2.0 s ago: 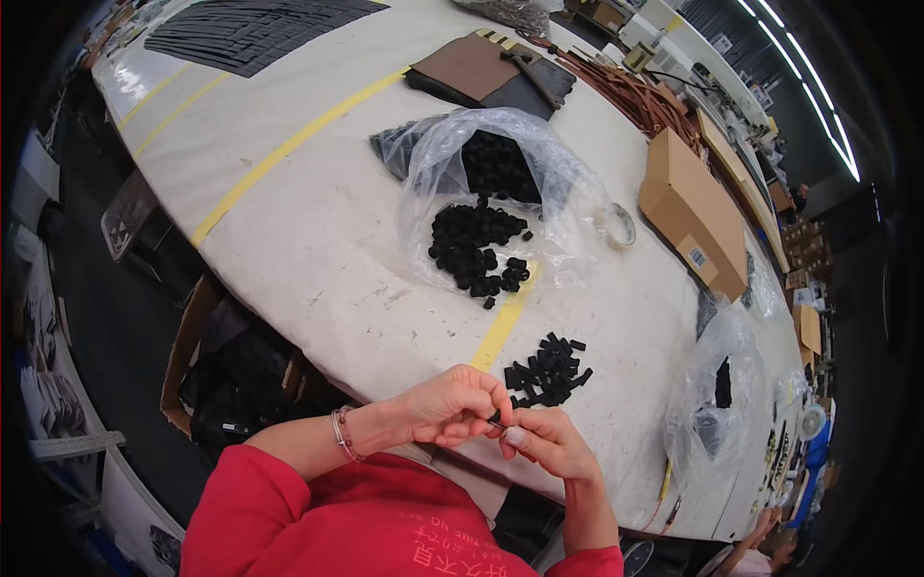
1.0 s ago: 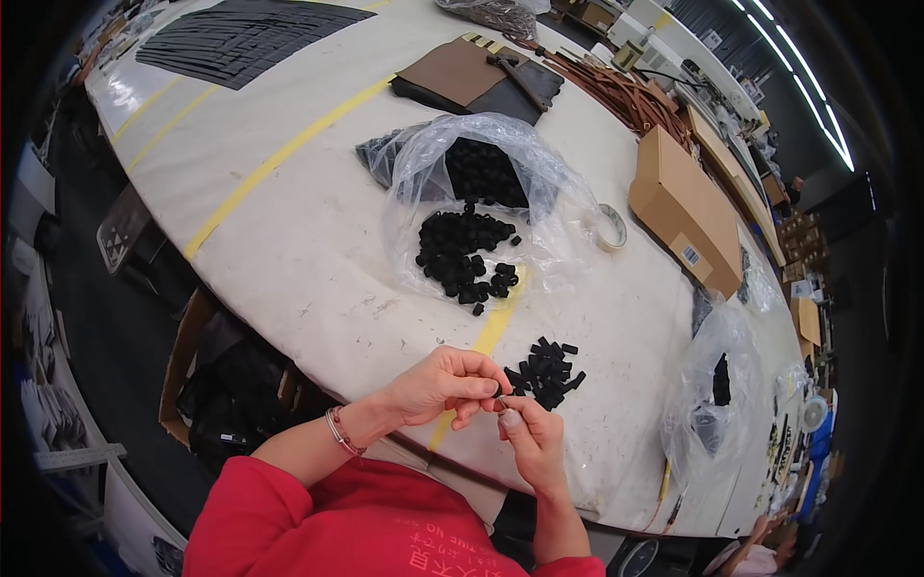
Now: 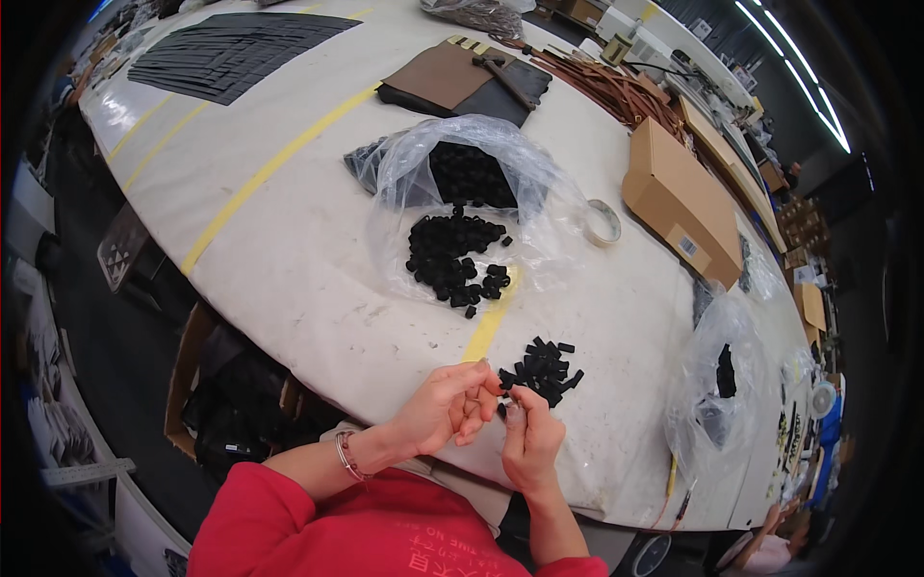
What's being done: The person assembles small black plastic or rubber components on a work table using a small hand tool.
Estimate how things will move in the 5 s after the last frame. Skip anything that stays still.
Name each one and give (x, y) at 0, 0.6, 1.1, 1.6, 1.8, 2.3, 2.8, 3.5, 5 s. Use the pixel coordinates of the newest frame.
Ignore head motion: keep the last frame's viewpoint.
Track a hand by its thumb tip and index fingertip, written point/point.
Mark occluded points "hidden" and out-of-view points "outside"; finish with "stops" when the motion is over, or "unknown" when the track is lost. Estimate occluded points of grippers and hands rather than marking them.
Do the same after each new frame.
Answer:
metal tweezers: (510, 401) (504, 426) (526, 418) (532, 427) (533, 419) (516, 408) (501, 421) hidden (625, 383)
small black loop piece: (502, 392) (493, 413) (499, 420) (504, 442) (508, 430) (497, 402) (492, 407) hidden hidden
left hand: (477, 369)/(495, 382) (484, 412)/(496, 413) (493, 419)/(496, 412) (497, 439)/(497, 437) (501, 432)/(494, 431) (493, 397)/(503, 394) (487, 405)/(500, 404) (493, 399)/(499, 401) (206, 423)/(217, 426)
right hand: (513, 403)/(514, 390) (507, 434)/(500, 427) (502, 432)/(503, 418) (508, 450)/(512, 439) (510, 433)/(517, 430) (523, 415)/(512, 413) (506, 426)/(502, 427) (520, 400)/(516, 395) (626, 390)/(612, 372)

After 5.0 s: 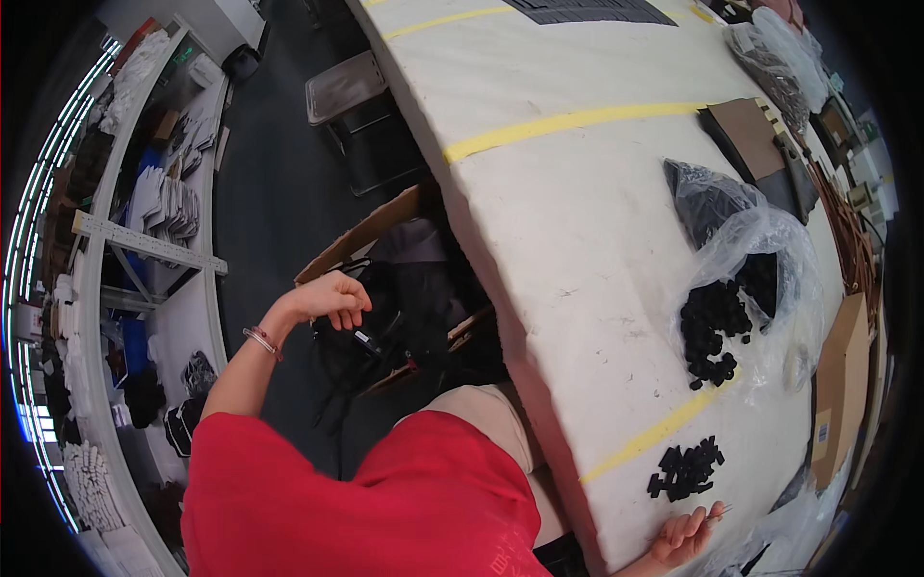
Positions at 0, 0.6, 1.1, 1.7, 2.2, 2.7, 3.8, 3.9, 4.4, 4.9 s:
metal tweezers: (720, 512) (718, 512) (719, 513) (719, 512) (719, 512) (702, 516) (700, 518) (691, 515) (668, 498) (669, 498)
small black loop piece: hidden hidden hidden hidden hidden hidden (689, 503) (680, 501) (659, 496) (657, 488)
left hand: (357, 303)/(366, 311) (375, 325)/(374, 311) (376, 325)/(362, 318) (377, 334)/(367, 317) (379, 341)/(374, 309) (368, 335)/(368, 306) (415, 375)/(409, 370) (523, 435)/(535, 434) (669, 483)/(670, 488) (667, 479)/(665, 481)
right hand: (716, 519)/(721, 497) (714, 522)/(717, 501) (713, 522)/(717, 500) (712, 521)/(717, 499) (713, 520)/(715, 501) (709, 520)/(709, 506) (687, 514)/(691, 513) (679, 511)/(684, 509) (663, 499)/(660, 491) (658, 496)/(662, 486)

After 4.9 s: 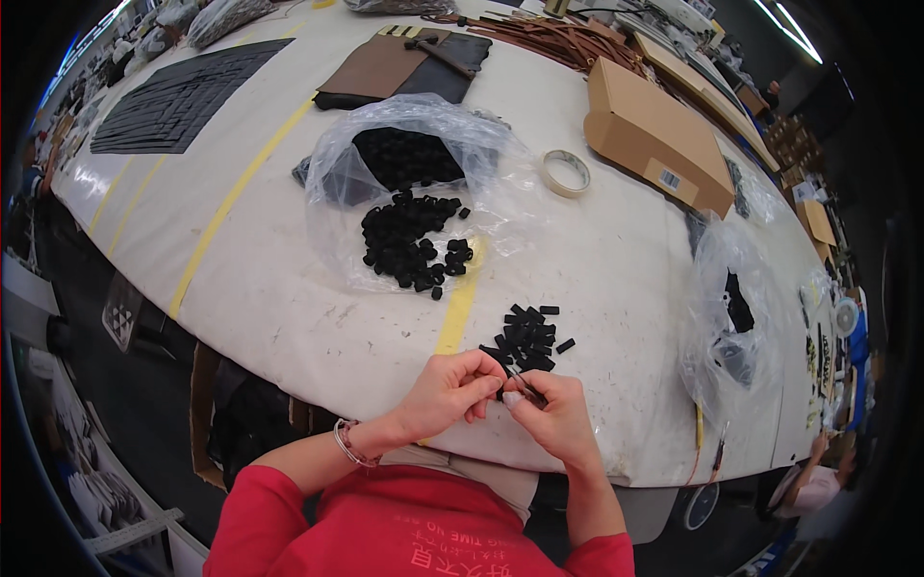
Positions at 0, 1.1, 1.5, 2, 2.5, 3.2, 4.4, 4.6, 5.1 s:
metal tweezers: (527, 387) (547, 391) (539, 395) (495, 382) (496, 381) (488, 394) (497, 387) (550, 364) (545, 379)
small black loop piece: (501, 392) (505, 390) (497, 410) (476, 365) (474, 372) (475, 385) (483, 379) (441, 314) hidden
small black loop piece: (564, 345) (564, 345) (564, 345) (564, 345) (564, 345) (564, 345) (564, 345) (564, 345) (515, 377)
left hand: (496, 379)/(501, 380) (497, 398)/(496, 398) (488, 407)/(488, 405) (472, 364)/(478, 360) (467, 374)/(478, 366) (468, 384)/(480, 379) (468, 371)/(480, 394) (433, 318)/(450, 331) (499, 378)/(507, 375)
right hand: (512, 395)/(510, 385) (515, 393)/(510, 380) (503, 412)/(509, 403) (501, 379)/(500, 380) (500, 390)/(493, 396) (495, 400)/(487, 404) (499, 387)/(505, 373) (534, 369)/(536, 359) (525, 381)/(528, 379)

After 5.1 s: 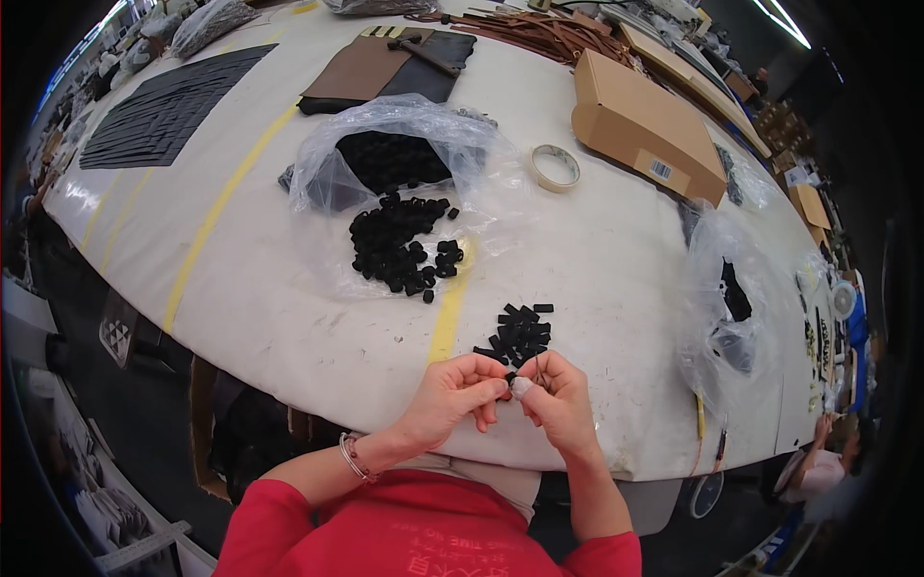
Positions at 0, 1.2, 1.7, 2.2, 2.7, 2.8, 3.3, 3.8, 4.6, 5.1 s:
metal tweezers: (541, 378) (486, 423) (520, 391) (508, 386) (476, 384) (475, 382) (472, 401) (472, 386) (489, 389) (562, 301)
small black loop piece: (511, 378) (484, 390) (481, 405) (480, 383) (456, 376) (455, 376) (458, 387) (455, 378) (466, 386) hidden
left hand: (495, 379)/(503, 376) (478, 381)/(478, 387) (476, 408)/(472, 405) (472, 379)/(470, 376) (451, 379)/(460, 371) (450, 378)/(458, 369) (450, 386)/(462, 384) (447, 383)/(459, 374) (443, 366)/(458, 383) (418, 311)/(440, 313)
right hand: (521, 381)/(524, 379) (494, 396)/(495, 390) (493, 408)/(491, 395) (485, 384)/(491, 379) (484, 393)/(481, 392) (482, 392)/(480, 392) (479, 403)/(471, 404) (479, 393)/(478, 392) (484, 397)/(482, 385) (553, 311)/(556, 306)

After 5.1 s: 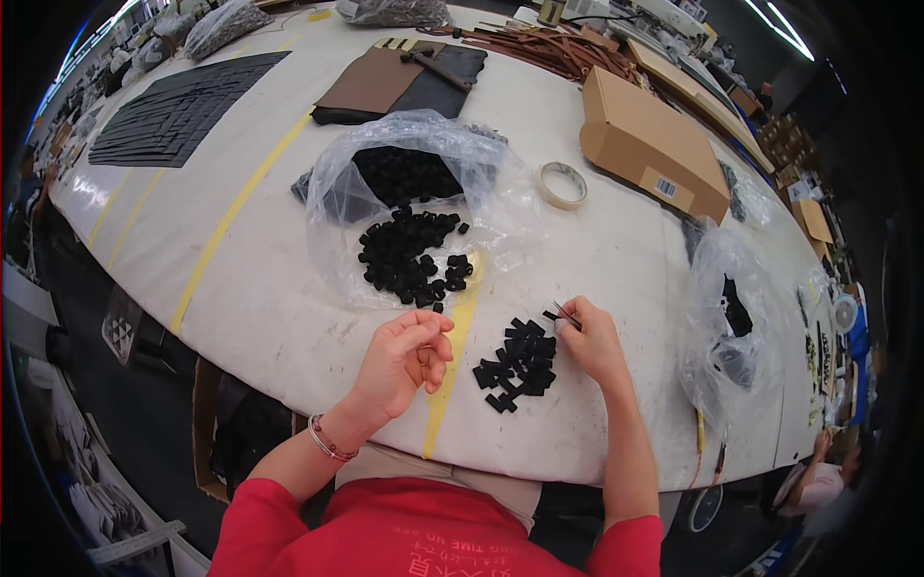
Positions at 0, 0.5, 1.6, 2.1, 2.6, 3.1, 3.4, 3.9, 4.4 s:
metal tweezers: (567, 316) (517, 386) (493, 408) (525, 389) (502, 396) (497, 383) (481, 390) (466, 391) (462, 404)
small black loop piece: (550, 314) (488, 394) (488, 397) (486, 393) (480, 419) (468, 406) (461, 398) (449, 385) (448, 396)
left hand: (429, 323)/(449, 325) (476, 381)/(485, 385) (481, 388)/(480, 392) (478, 400)/(475, 400) (470, 420)/(469, 415) (468, 394)/(466, 390) (462, 389)/(465, 383) (442, 384)/(449, 376) (441, 390)/(453, 388)
right hand: (559, 325)/(561, 321) (499, 394)/(494, 391) (496, 393)/(499, 389) (492, 395)/(491, 388) (490, 419)/(489, 408) (478, 383)/(487, 381) (476, 392)/(481, 378) (475, 402)/(469, 399) (471, 411)/(466, 411)

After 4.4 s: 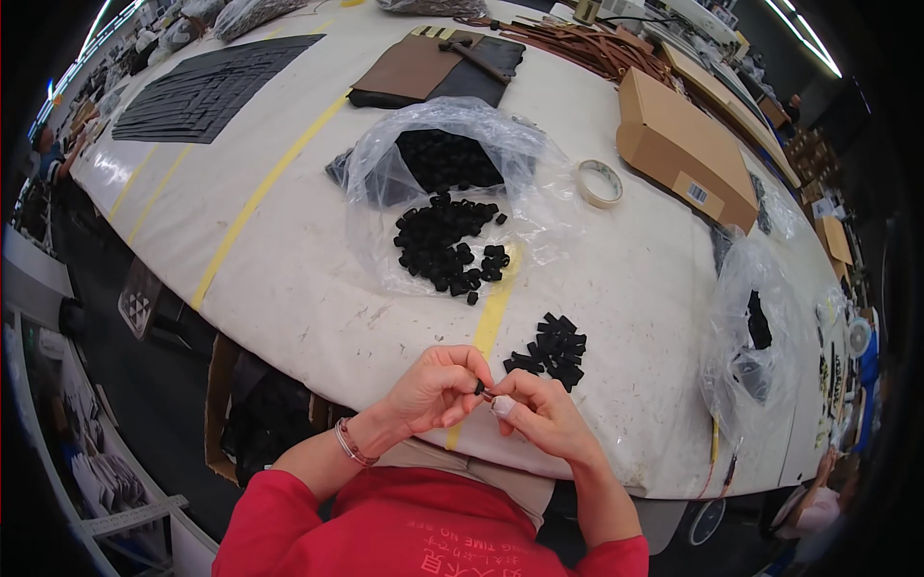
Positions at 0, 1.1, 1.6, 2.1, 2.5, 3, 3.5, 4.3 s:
metal tweezers: (491, 397) (504, 381) (505, 391) (578, 315) (563, 370) (541, 377) (540, 375) (537, 390)
small black loop piece: hidden hidden hidden hidden hidden (508, 361) (506, 370) (503, 383)
left hand: (471, 381)/(484, 380) (473, 365)/(489, 385) (472, 375)/(482, 389) (503, 307)/(513, 316) (515, 370)/(542, 356) (494, 363)/(504, 357) (495, 373)/(495, 365) (496, 388)/(489, 392)
right hand: (499, 404)/(494, 403) (506, 386)/(512, 374) (495, 399)/(501, 379) (577, 324)/(580, 322) (554, 375)/(550, 367) (514, 377)/(511, 369) (510, 381)/(507, 379) (512, 391)/(508, 391)

